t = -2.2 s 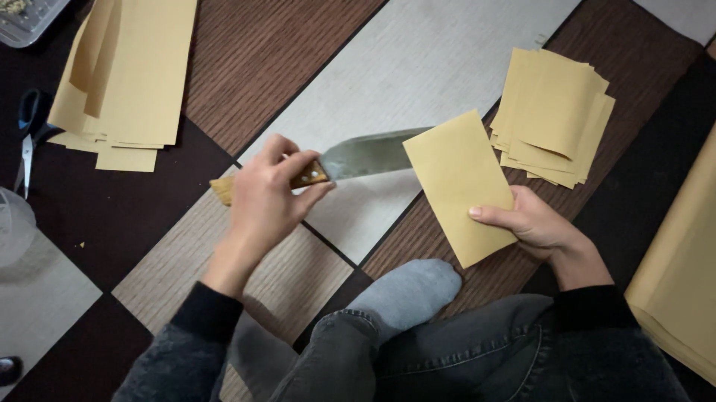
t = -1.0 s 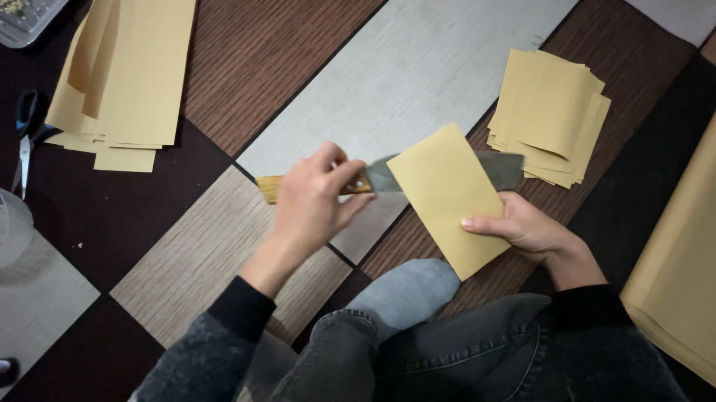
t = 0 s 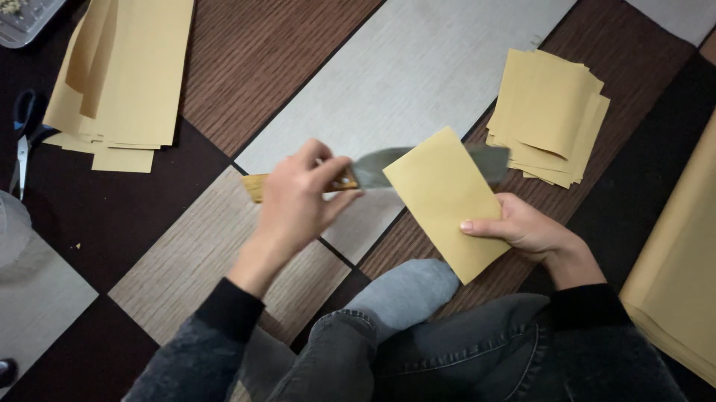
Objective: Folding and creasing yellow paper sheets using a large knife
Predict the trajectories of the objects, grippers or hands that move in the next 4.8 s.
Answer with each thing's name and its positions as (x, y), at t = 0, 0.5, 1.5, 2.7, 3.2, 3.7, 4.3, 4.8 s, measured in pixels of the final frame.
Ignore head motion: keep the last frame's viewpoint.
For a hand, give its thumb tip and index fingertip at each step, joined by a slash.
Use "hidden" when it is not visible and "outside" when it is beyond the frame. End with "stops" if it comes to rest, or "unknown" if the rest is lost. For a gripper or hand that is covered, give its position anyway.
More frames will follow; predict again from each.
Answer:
large knife with wooden handle: (375, 171) (372, 160) (283, 159) stops
small folded yellow paper: (447, 204) (444, 207) (448, 177) (537, 123) (546, 130) stops
yellow paper strip: (149, 67) (149, 67) (149, 67) (149, 67) (149, 67) (149, 67) (129, 16) (211, 26)
left hand: (354, 193)/(349, 166) (352, 188)/(344, 159) (338, 182)/(316, 154) (391, 198)/(386, 178) (355, 173)/(355, 152) (195, 150)/(162, 122) (182, 144)/(178, 150) (351, 173)/(341, 178)
right hand: (463, 226)/(466, 222) (458, 232)/(467, 230) (454, 201)/(454, 204) (537, 162)/(550, 169) (453, 178)/(483, 157) (454, 185)/(476, 163) (448, 192)/(455, 170) (414, 208)/(422, 171)

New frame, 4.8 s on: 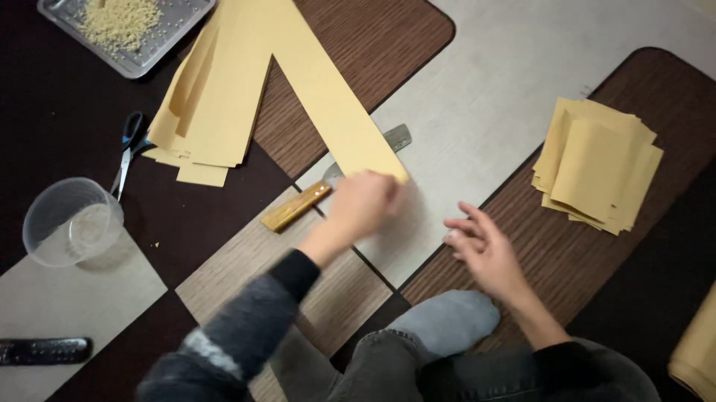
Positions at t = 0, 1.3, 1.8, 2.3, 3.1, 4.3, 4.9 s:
yellow paper strip: (310, 67) (378, 173) (400, 178) (385, 186) (432, 215) stops
left hand: (395, 197)/(385, 200) (420, 184)/(417, 175) (253, 122)/(238, 111) (421, 203)/(457, 169) (468, 255)/(474, 224) (471, 258)/(476, 231) (471, 258)/(476, 230)
right hand: (454, 235)/(463, 200) (589, 278)/(571, 282) (591, 264)/(579, 259) (531, 253)/(530, 247) (535, 244)/(528, 250) (529, 253)/(528, 257) (528, 254)/(528, 258)

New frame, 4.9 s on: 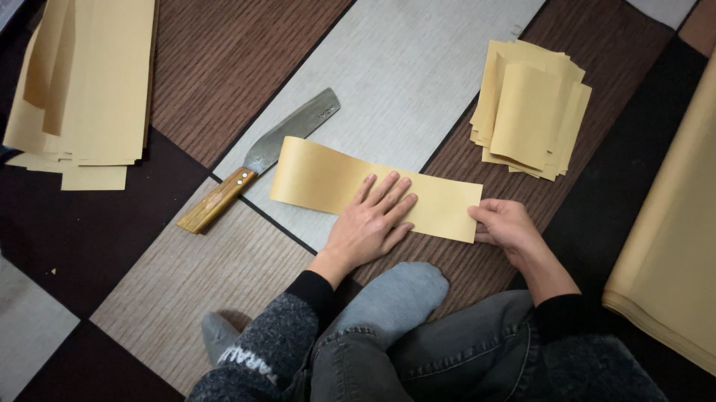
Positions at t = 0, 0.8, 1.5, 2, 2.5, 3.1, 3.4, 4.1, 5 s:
yellow paper strip: (364, 190) (364, 189) (434, 209) (435, 208) (438, 209) stops
left hand: (413, 225)/(415, 195) (413, 224)/(415, 194) (389, 219)/(388, 177) (358, 216)/(360, 173) (347, 213)/(348, 172) (340, 205)/(348, 173) (333, 209)/(343, 175) (333, 206)/(346, 177) (332, 263)/(351, 229)
right hand: (471, 209)/(471, 213) (471, 209)/(472, 213) (533, 229)/(527, 234) (534, 227)/(529, 233) (537, 228)/(529, 233) (539, 231)/(533, 235) (540, 230)/(535, 235) (375, 207)/(364, 180) (370, 198)/(360, 179)

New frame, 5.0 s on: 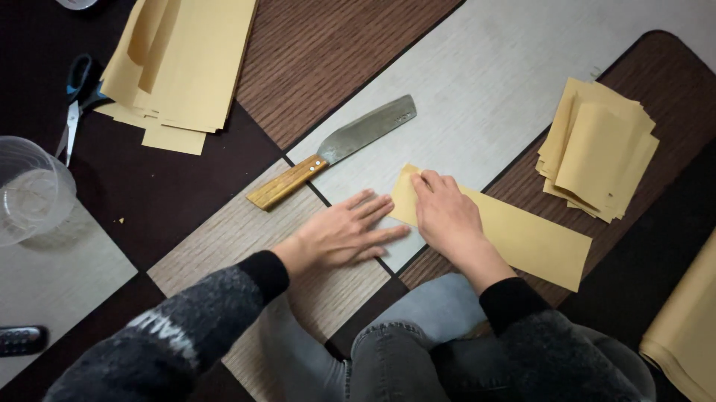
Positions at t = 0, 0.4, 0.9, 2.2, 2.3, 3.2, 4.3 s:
yellow paper strip: (492, 227) (490, 226) (490, 227) (487, 222) (476, 240) (490, 233) (516, 219)
left hand: (386, 255)/(406, 225) (385, 261)/(401, 230) (386, 258)/(399, 224) (389, 237)/(393, 213) (393, 213)/(391, 196) (443, 161)/(441, 166) (314, 172)/(300, 140)
right hand: (425, 200)/(416, 181) (422, 200)/(414, 180) (409, 213)/(395, 193) (440, 206)/(454, 164) (438, 217)/(452, 174) (481, 211)/(489, 219) (531, 187)/(519, 195)

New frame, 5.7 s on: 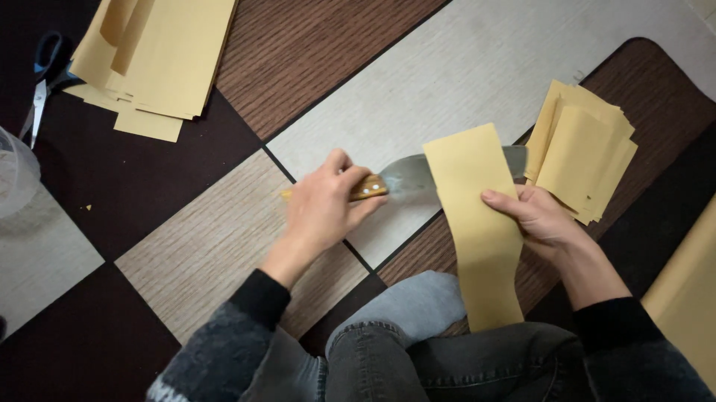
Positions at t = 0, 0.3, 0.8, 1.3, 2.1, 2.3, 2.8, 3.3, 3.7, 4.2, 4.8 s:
large knife with wooden handle: (404, 176) (413, 172) (376, 170) (414, 179) (385, 183) (408, 181) (392, 172) (407, 178) (400, 170) (399, 178) (391, 169)
yellow paper strip: (483, 229) (483, 229) (500, 230) (480, 230) (490, 230) (485, 231) (488, 230) (478, 230) (480, 231) (483, 233) (477, 237)
left hand: (379, 203)/(369, 180) (390, 199)/(380, 175) (347, 199)/(335, 175) (394, 200)/(379, 179) (363, 203)/(349, 179) (386, 202)/(372, 180) (365, 199)/(355, 171) (381, 205)/(372, 176) (374, 195)/(365, 170) (381, 197)/(367, 174) (363, 197)/(354, 168)
right hand: (491, 198)/(490, 205) (490, 203)/(491, 209) (509, 201)/(510, 207) (485, 206)/(483, 215) (500, 205)/(491, 213) (493, 206)/(488, 216) (496, 210)/(499, 215) (485, 209)/(488, 215) (488, 212)/(492, 217) (490, 212)/(491, 222) (476, 220)/(482, 227)

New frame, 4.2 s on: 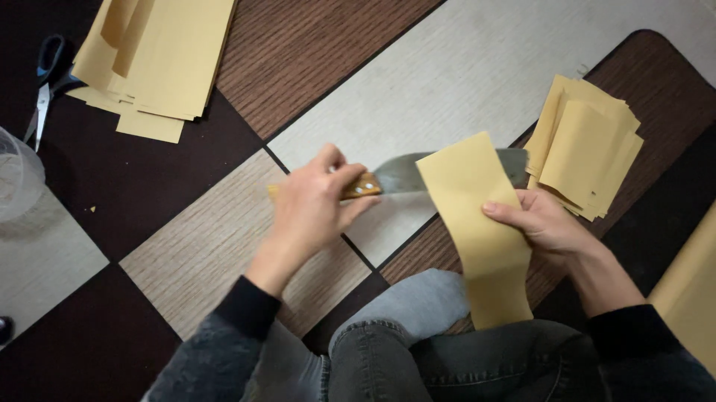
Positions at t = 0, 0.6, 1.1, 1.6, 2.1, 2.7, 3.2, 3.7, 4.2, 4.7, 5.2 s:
large knife with wooden handle: (398, 175) (390, 166) (326, 125) (294, 138) stops
yellow paper strip: (483, 230) (477, 234) (489, 224) (506, 209) (490, 196) (387, 172) (398, 183) (419, 190) (419, 191) (430, 195) (425, 197)
left hand: (380, 194)/(366, 172) (362, 195)/(353, 166) (314, 163)/(293, 142) (289, 161)/(268, 152) (417, 173)/(401, 140) (318, 118)/(325, 132) (369, 162)/(368, 121) (427, 223)/(440, 188) (450, 253)/(441, 192) (416, 205)/(416, 160) (384, 198)/(395, 166)
right hand: (490, 209)/(492, 219) (476, 218)/(483, 225) (490, 197)/(492, 200) (530, 165)/(532, 159) (497, 151)/(496, 135) (472, 236)/(469, 225) (470, 206)/(469, 208) (468, 211)/(465, 215) (478, 193)/(463, 213) (469, 211)/(468, 220) (469, 212)/(468, 221)

